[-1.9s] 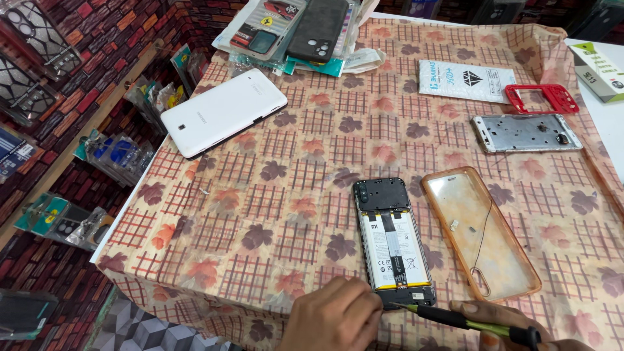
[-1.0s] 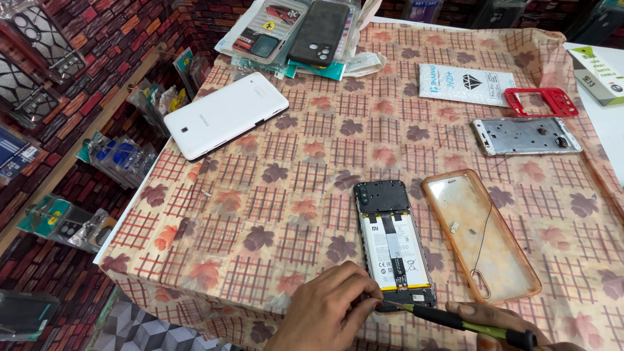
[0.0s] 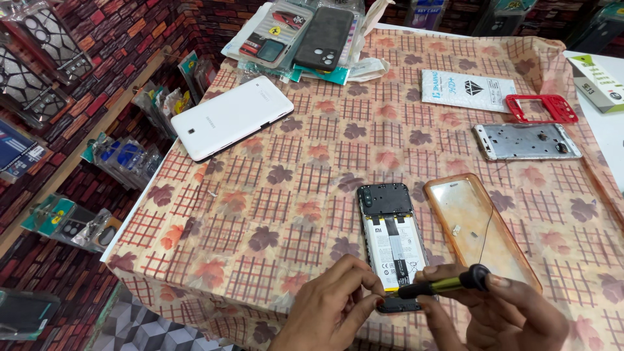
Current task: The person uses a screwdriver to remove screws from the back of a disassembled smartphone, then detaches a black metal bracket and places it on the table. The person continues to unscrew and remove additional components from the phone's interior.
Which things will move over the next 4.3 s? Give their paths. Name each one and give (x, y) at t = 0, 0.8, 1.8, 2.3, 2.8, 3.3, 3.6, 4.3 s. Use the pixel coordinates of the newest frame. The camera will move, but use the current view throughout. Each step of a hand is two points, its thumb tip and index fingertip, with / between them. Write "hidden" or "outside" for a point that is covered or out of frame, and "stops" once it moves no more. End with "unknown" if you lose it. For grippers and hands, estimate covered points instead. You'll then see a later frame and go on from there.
black and green screwdriver: (436, 286) (413, 278) (408, 286) (404, 286) (408, 278) (409, 287) (418, 283) (379, 327)
left hand: (378, 300)/(375, 293) (374, 299)/(374, 290) (366, 303)/(378, 291) (364, 289)/(374, 277) (364, 290)/(372, 279) (364, 290)/(372, 277) (365, 290)/(371, 281) (369, 294)/(373, 283)
right hand: (424, 296)/(492, 271) (407, 296)/(450, 268) (404, 302)/(424, 278) (385, 297)/(427, 278) (399, 300)/(434, 282) (397, 302)/(436, 291) (391, 292)/(447, 277) (382, 319)/(382, 298)

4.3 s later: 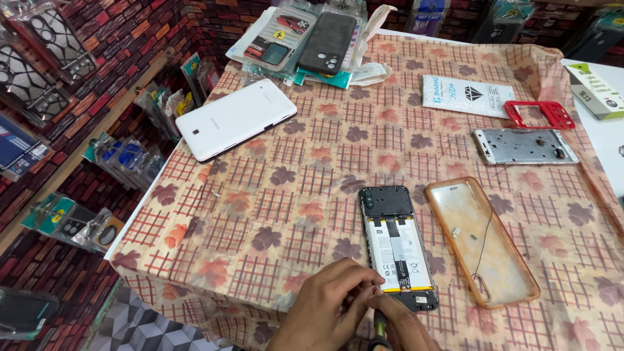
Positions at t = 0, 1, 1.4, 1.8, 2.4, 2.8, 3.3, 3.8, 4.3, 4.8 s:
black and green screwdriver: (380, 328) (518, 284) (499, 292) (497, 295) (475, 277) (477, 277) (485, 283) (479, 293) (524, 285) (514, 289)
left hand: (371, 294)/(374, 283) (375, 299)/(379, 286) (374, 299)/(378, 286) (372, 296)/(377, 285) (375, 297)/(377, 286) (376, 297)/(377, 285) (373, 299)/(375, 286) (405, 304)/(418, 286) (410, 297)/(418, 282) (421, 295)/(421, 277)
right hand: (383, 320)/(383, 299) (471, 281)/(552, 268) (465, 292)/(524, 273) (468, 291)/(532, 286) (450, 285)/(516, 268) (453, 280)/(514, 261) (472, 287)/(525, 271) (457, 308)/(525, 285) (512, 286)/(584, 284) (507, 292)/(567, 281)

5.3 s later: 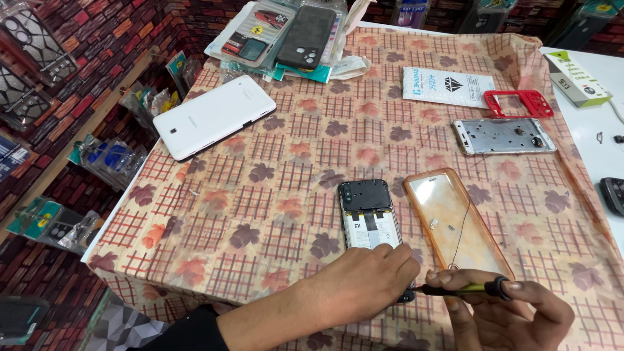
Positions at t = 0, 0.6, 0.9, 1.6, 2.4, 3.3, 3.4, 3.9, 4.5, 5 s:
black and green screwdriver: (462, 290) (463, 284) (471, 285) (460, 284) (453, 283) (469, 276) (496, 282) (466, 294) (454, 275) (470, 297)
left hand: (388, 285)/(398, 269) (399, 301)/(400, 272) (393, 293)/(396, 272) (386, 301)/(387, 269) (346, 277)/(360, 266) (391, 284)/(401, 269) (389, 286)/(402, 268) (390, 287)/(401, 273) (391, 288)/(401, 272) (397, 288)/(399, 278)
right hand: (455, 292)/(503, 274) (452, 285)/(518, 278) (460, 285)/(528, 275) (447, 283)/(510, 273) (436, 279)/(496, 275) (463, 282)/(520, 276) (487, 277)/(545, 287) (462, 293)/(514, 295) (451, 282)/(496, 275) (473, 297)/(460, 286)

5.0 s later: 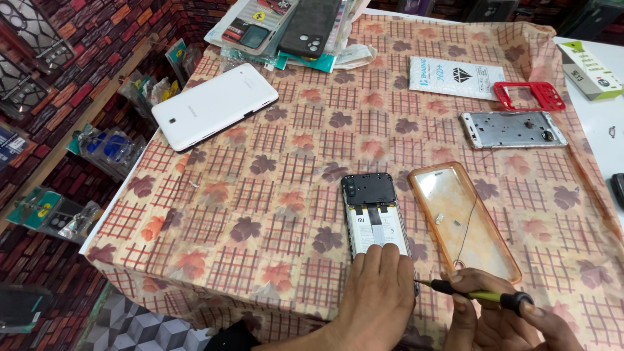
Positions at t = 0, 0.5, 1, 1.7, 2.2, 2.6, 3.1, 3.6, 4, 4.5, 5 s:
black and green screwdriver: (472, 293) (472, 289) (486, 293) (482, 286) (454, 281) (449, 282) (455, 288) (440, 282) stops
black phone bracket: (416, 289) (416, 289) (416, 289) (416, 289) (416, 289) (366, 287) (376, 288) (376, 288) (376, 289) (381, 293) (383, 295)
left hand: (399, 284)/(401, 274) (406, 280)/(404, 272) (376, 308)/(370, 276) (359, 303)/(358, 283) (356, 299)/(354, 286) (358, 297)/(354, 280) (359, 291)/(353, 281) (356, 289)/(352, 277) (352, 285)/(349, 277) (353, 289)/(348, 274) (354, 290)/(350, 273)
right hand: (476, 294)/(462, 282) (476, 292)/(489, 280) (477, 287)/(491, 289) (467, 273)/(464, 255) (430, 292)/(424, 273) (422, 300)/(424, 277) (425, 297)/(425, 277) (410, 306)/(411, 274) (413, 302)/(414, 276) (410, 310)/(413, 281) (411, 310)/(415, 283)

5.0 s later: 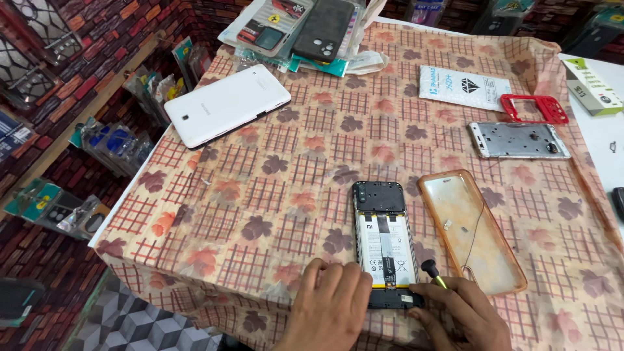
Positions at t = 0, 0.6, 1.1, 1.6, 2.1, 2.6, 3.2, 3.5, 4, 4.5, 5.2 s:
black and green screwdriver: (446, 292) (448, 290) (503, 315) (412, 278) (414, 280) (408, 278) (415, 280) (490, 299) (439, 285) (434, 273) (492, 265)
black phone bracket: (394, 298) (397, 296) (392, 298) (392, 298) (392, 298) (392, 298) (392, 298) (392, 298) (393, 299) (393, 297) (446, 285)
left hand: (362, 293)/(359, 276) (352, 301)/(360, 281) (376, 314)/(367, 281) (376, 314)/(364, 283) (377, 313)/(365, 284) (376, 315)/(364, 281) (386, 314)/(372, 282) (371, 303)/(364, 285) (362, 292)/(359, 284) (366, 292)/(364, 279) (410, 279)/(418, 268)
right hand: (416, 315)/(422, 288) (418, 309)/(422, 282) (492, 315)/(512, 298) (415, 284)/(458, 275) (415, 281)/(461, 271) (384, 288)/(440, 270) (406, 292)/(451, 270) (480, 288)/(479, 269) (420, 294)/(423, 284) (424, 291)/(426, 284) (475, 272)/(479, 264)

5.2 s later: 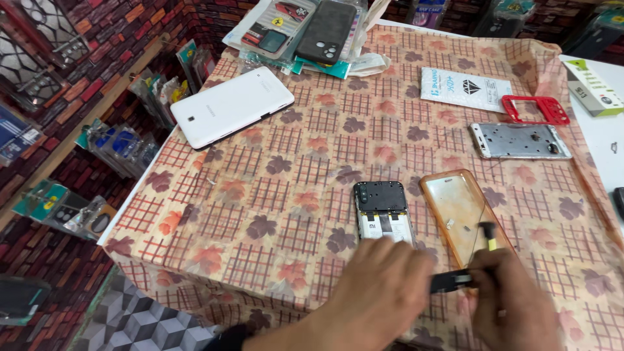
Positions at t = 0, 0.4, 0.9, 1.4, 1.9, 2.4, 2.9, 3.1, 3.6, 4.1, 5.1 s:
black and green screwdriver: (492, 262) (533, 202) (516, 205) (521, 216) (509, 219) (511, 211) (512, 207) (513, 208) (532, 212) (513, 207) (488, 228)
black phone bracket: (448, 282) (490, 218) (474, 206) (473, 206) (473, 209) (487, 215) (492, 206) (493, 207) (504, 210) (479, 200) (467, 229)
left hand: (412, 277)/(419, 266) (476, 209)/(467, 199) (467, 212)/(468, 200) (457, 205)/(462, 192) (458, 208)/(465, 195) (469, 221)/(475, 213) (472, 213)/(469, 212) (476, 213)/(468, 215) (492, 231)/(490, 214) (488, 207)/(490, 183) (470, 208)/(476, 200)
right hand: (476, 270)/(480, 262) (523, 211)/(525, 203) (501, 212)/(499, 203) (489, 230)/(492, 213) (487, 231)/(487, 216) (491, 222)/(492, 212) (500, 219)/(497, 211) (503, 220)/(498, 212) (510, 218)/(518, 213) (491, 225)/(499, 212) (475, 251)/(480, 232)

